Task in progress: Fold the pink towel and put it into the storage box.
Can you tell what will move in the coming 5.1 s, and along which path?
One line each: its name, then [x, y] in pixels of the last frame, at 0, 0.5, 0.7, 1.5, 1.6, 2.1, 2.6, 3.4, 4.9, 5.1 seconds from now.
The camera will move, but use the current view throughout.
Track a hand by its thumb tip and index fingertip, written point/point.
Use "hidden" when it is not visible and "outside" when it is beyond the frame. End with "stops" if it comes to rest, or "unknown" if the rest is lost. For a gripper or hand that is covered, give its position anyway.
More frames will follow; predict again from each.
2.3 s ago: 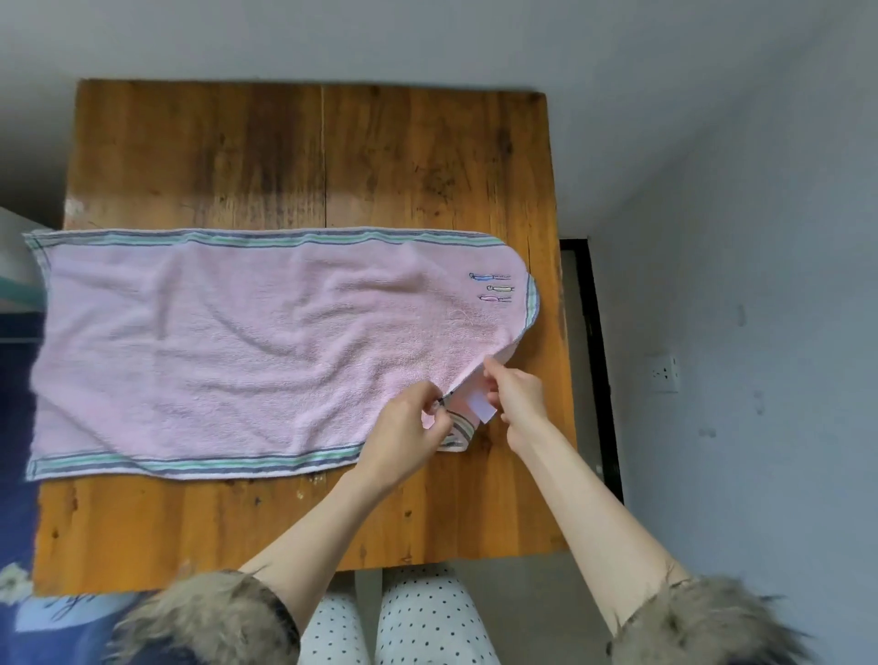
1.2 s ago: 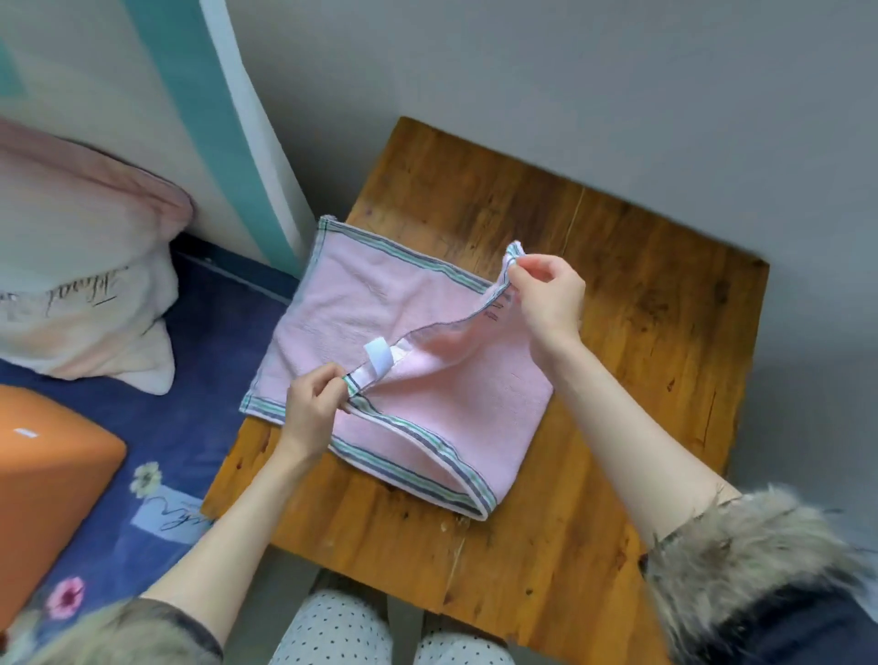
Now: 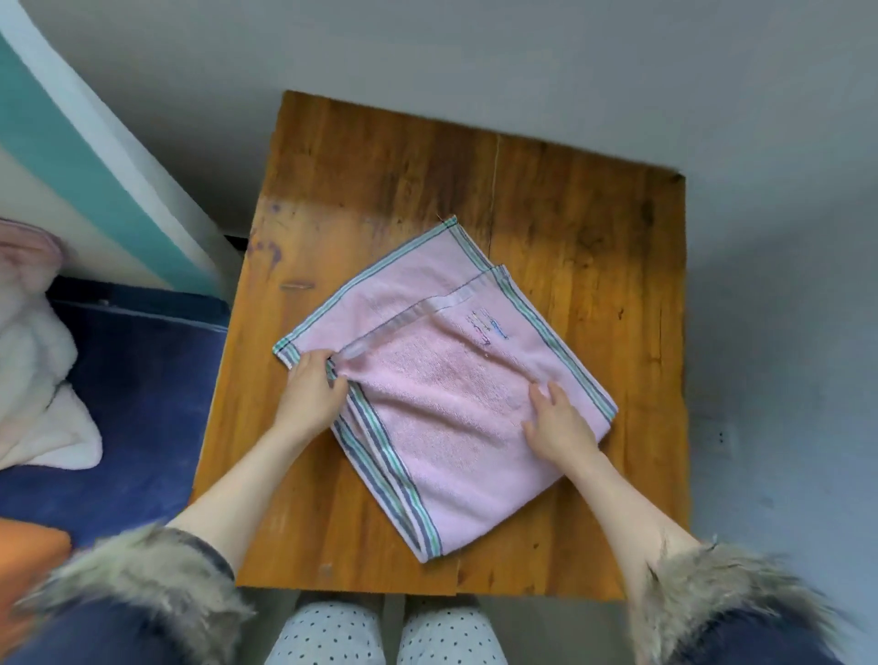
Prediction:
pink towel with striped edges: [442, 391] [490, 421] [490, 418] [476, 405] [477, 405] [478, 404] [501, 374] [717, 135] [480, 429] [478, 430]
left hand: [340, 375]/[334, 358] [381, 353]/[380, 352] [388, 354]/[395, 356] [335, 327]/[337, 330] [336, 324]/[332, 327] [358, 333]/[350, 337] [357, 267]/[352, 281] unknown
right hand: [525, 416]/[532, 381] [579, 339]/[584, 324] [555, 324]/[566, 297] [525, 254]/[525, 265] [523, 255]/[527, 269] [513, 253]/[513, 261] [659, 250]/[652, 248] outside [608, 469]/[599, 469] [600, 452]/[594, 456]

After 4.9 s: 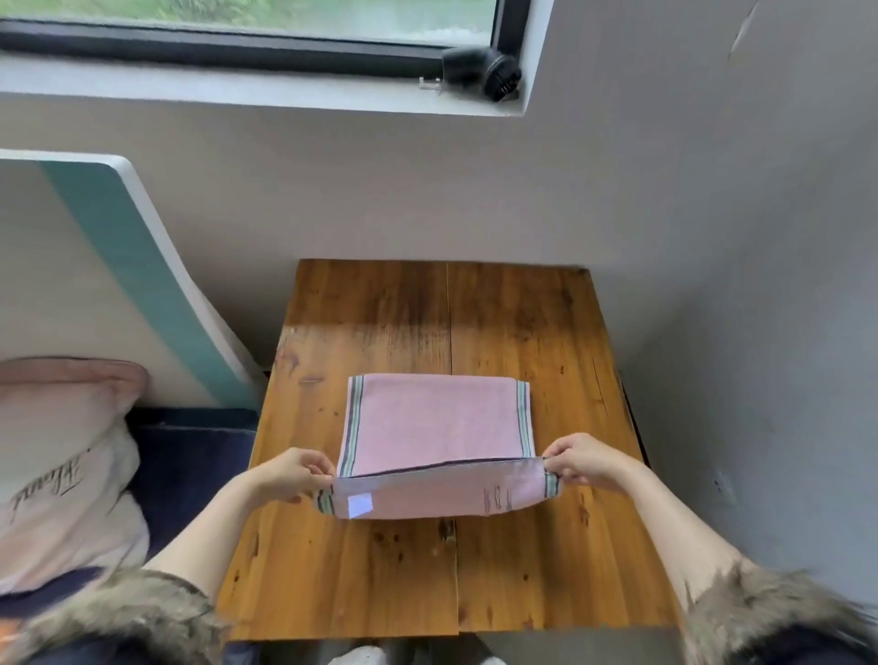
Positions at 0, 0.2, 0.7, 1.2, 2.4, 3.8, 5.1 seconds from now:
pink towel with striped edges: [439, 446] [440, 449] [441, 428] [442, 434] [440, 432] [482, 426] [492, 429]
left hand: [338, 477]/[337, 483] [338, 463]/[339, 472] [353, 382]/[357, 383] [360, 379]/[358, 383] [348, 426]/[334, 422] [520, 414]/[521, 408] [494, 435]/[497, 411]
right hand: [545, 469]/[539, 471] [537, 457]/[535, 463] [527, 385]/[522, 385] [519, 383]/[519, 386] [435, 440]/[445, 409] [540, 452]/[531, 445] [525, 429]/[524, 398]

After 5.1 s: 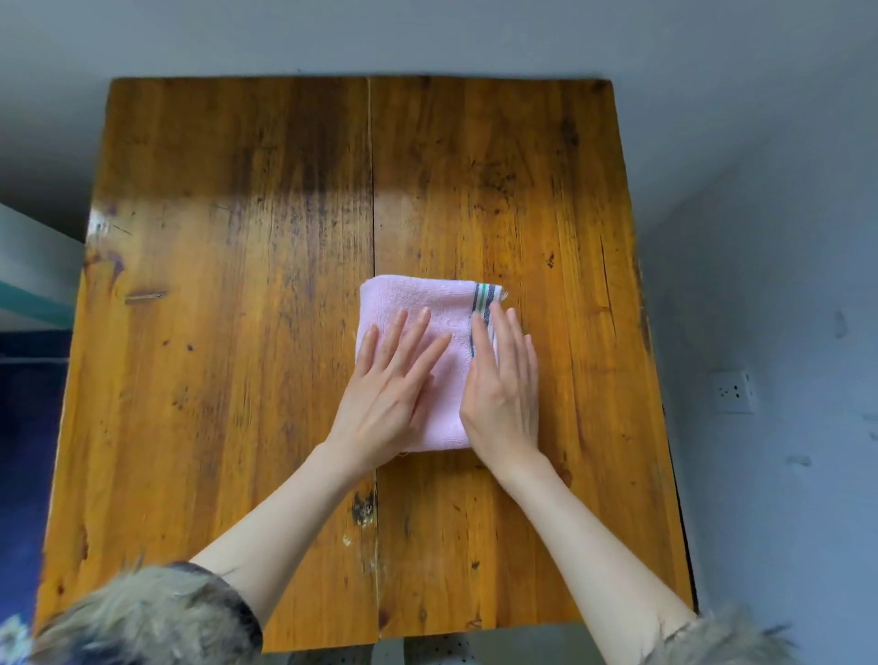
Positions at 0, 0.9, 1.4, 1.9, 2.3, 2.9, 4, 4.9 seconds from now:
pink towel with striped edges: [432, 361] [432, 361] [430, 375] [322, 464] outside outside outside outside
left hand: [432, 376]/[440, 334] [381, 342]/[349, 296] [388, 380]/[362, 339] [269, 489]/[243, 428] outside outside outside outside
right hand: [483, 364]/[483, 314] [495, 351]/[522, 327] [475, 361]/[473, 358] [383, 424]/[382, 412] outside outside outside outside

